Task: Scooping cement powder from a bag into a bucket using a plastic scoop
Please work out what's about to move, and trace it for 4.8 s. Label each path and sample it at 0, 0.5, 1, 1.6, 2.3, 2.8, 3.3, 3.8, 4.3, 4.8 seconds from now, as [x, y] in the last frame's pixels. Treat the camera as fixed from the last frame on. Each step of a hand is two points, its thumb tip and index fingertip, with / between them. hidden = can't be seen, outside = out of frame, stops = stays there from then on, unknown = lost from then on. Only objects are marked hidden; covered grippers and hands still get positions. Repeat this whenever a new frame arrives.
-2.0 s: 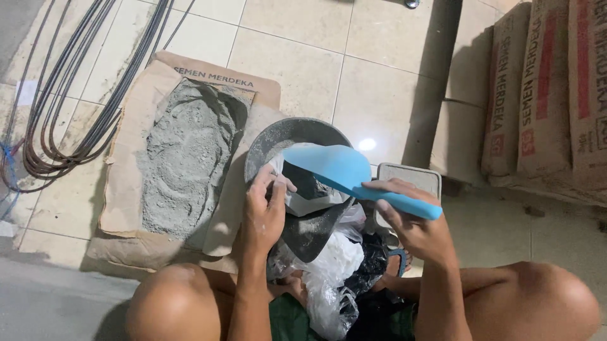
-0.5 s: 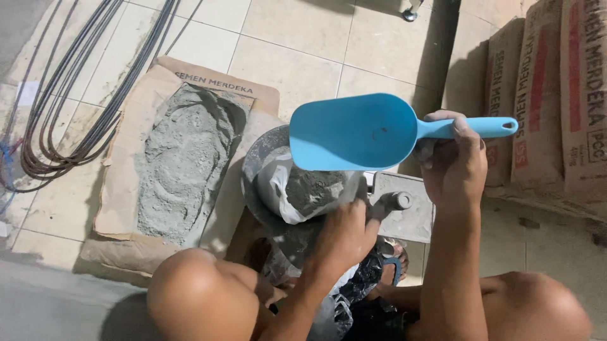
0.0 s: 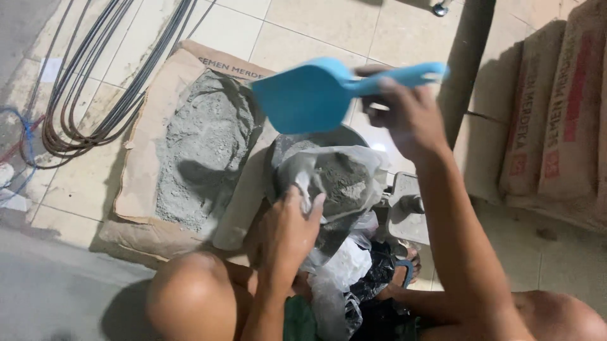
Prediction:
blue plastic scoop: [327, 92] [196, 136] [204, 140] [206, 135] [248, 95] [275, 81] [311, 93] [347, 90] [334, 117] [318, 121]
small white plastic bag of cement: [332, 184] [319, 189] [323, 189] [320, 187] [328, 183] [324, 186] [319, 187] [331, 183] [327, 187] [323, 188]
left hand: [324, 198]/[306, 204] [309, 218]/[306, 220] [304, 223]/[301, 228] [308, 221]/[302, 226] [324, 197]/[314, 204] [316, 190]/[306, 204] [298, 182]/[304, 190] [305, 179]/[308, 187] [304, 172]/[299, 180] [312, 181]/[294, 194]
right hand: [380, 82]/[373, 75] [198, 133]/[220, 138] [205, 124]/[205, 130] [214, 110]/[217, 127] [300, 72]/[285, 83] [336, 92]/[316, 93] [371, 124]/[351, 112] [406, 129]/[385, 109] [394, 153]/[370, 137] [385, 148]/[357, 132]

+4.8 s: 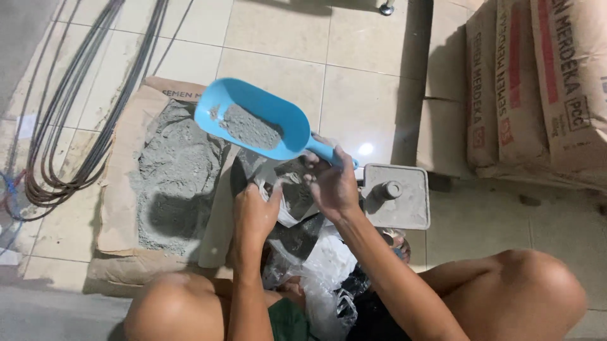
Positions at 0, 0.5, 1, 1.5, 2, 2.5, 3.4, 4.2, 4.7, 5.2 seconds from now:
blue plastic scoop: [275, 128] [313, 119] [334, 117] [329, 119] [311, 129] [308, 146] [353, 166] [351, 166] [363, 165] [359, 162]
small white plastic bag of cement: [292, 191] [295, 180] [298, 180] [297, 183] [297, 183] [292, 188] [290, 191] [296, 192] [298, 191] [295, 187]
left hand: [279, 186]/[266, 201] [263, 181]/[265, 187] [264, 183]/[257, 203] [351, 200]/[328, 190] [346, 233]/[348, 234] [278, 195]/[246, 190] [269, 186]/[261, 177] [264, 186]/[272, 179] [264, 189]/[272, 195] [352, 225]/[338, 224]
right hand: [339, 144]/[315, 133] [365, 147]/[347, 134] [390, 141]/[369, 128] [399, 140]/[372, 127] [387, 148]/[357, 135] [377, 159]/[351, 151] [421, 142]/[386, 145] [420, 147]/[379, 149] [433, 161]/[398, 155] [411, 156]/[389, 153]

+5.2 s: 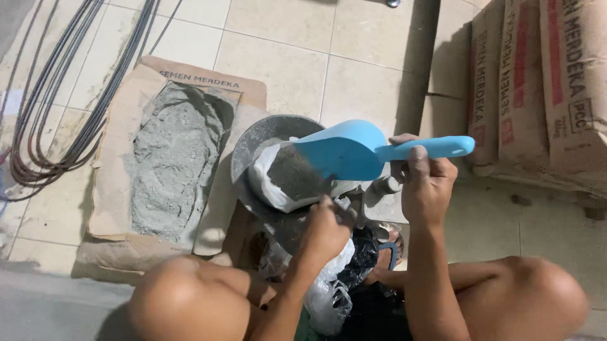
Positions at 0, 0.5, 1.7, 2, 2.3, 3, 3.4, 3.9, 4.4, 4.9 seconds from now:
blue plastic scoop: [365, 152] [352, 138] [320, 169] [342, 187] [331, 172] [314, 173] [306, 172] [343, 159] [321, 150] [331, 134]
left hand: [355, 216]/[340, 215] [374, 203]/[338, 190] [270, 168]/[275, 182] [265, 170]/[275, 188] [264, 176]/[271, 169] [265, 179]/[271, 170] [265, 178]/[272, 167] [262, 175]/[266, 161] [265, 178]/[270, 165] [258, 183]/[258, 176]
right hand: [420, 146]/[397, 144] [387, 129]/[371, 128] [336, 179]/[326, 175] [380, 202]/[365, 198] [355, 189]/[344, 181] [335, 188]/[325, 182] [320, 181]/[311, 176] [363, 164]/[362, 166] [346, 111]/[334, 120] [361, 105]/[353, 124]

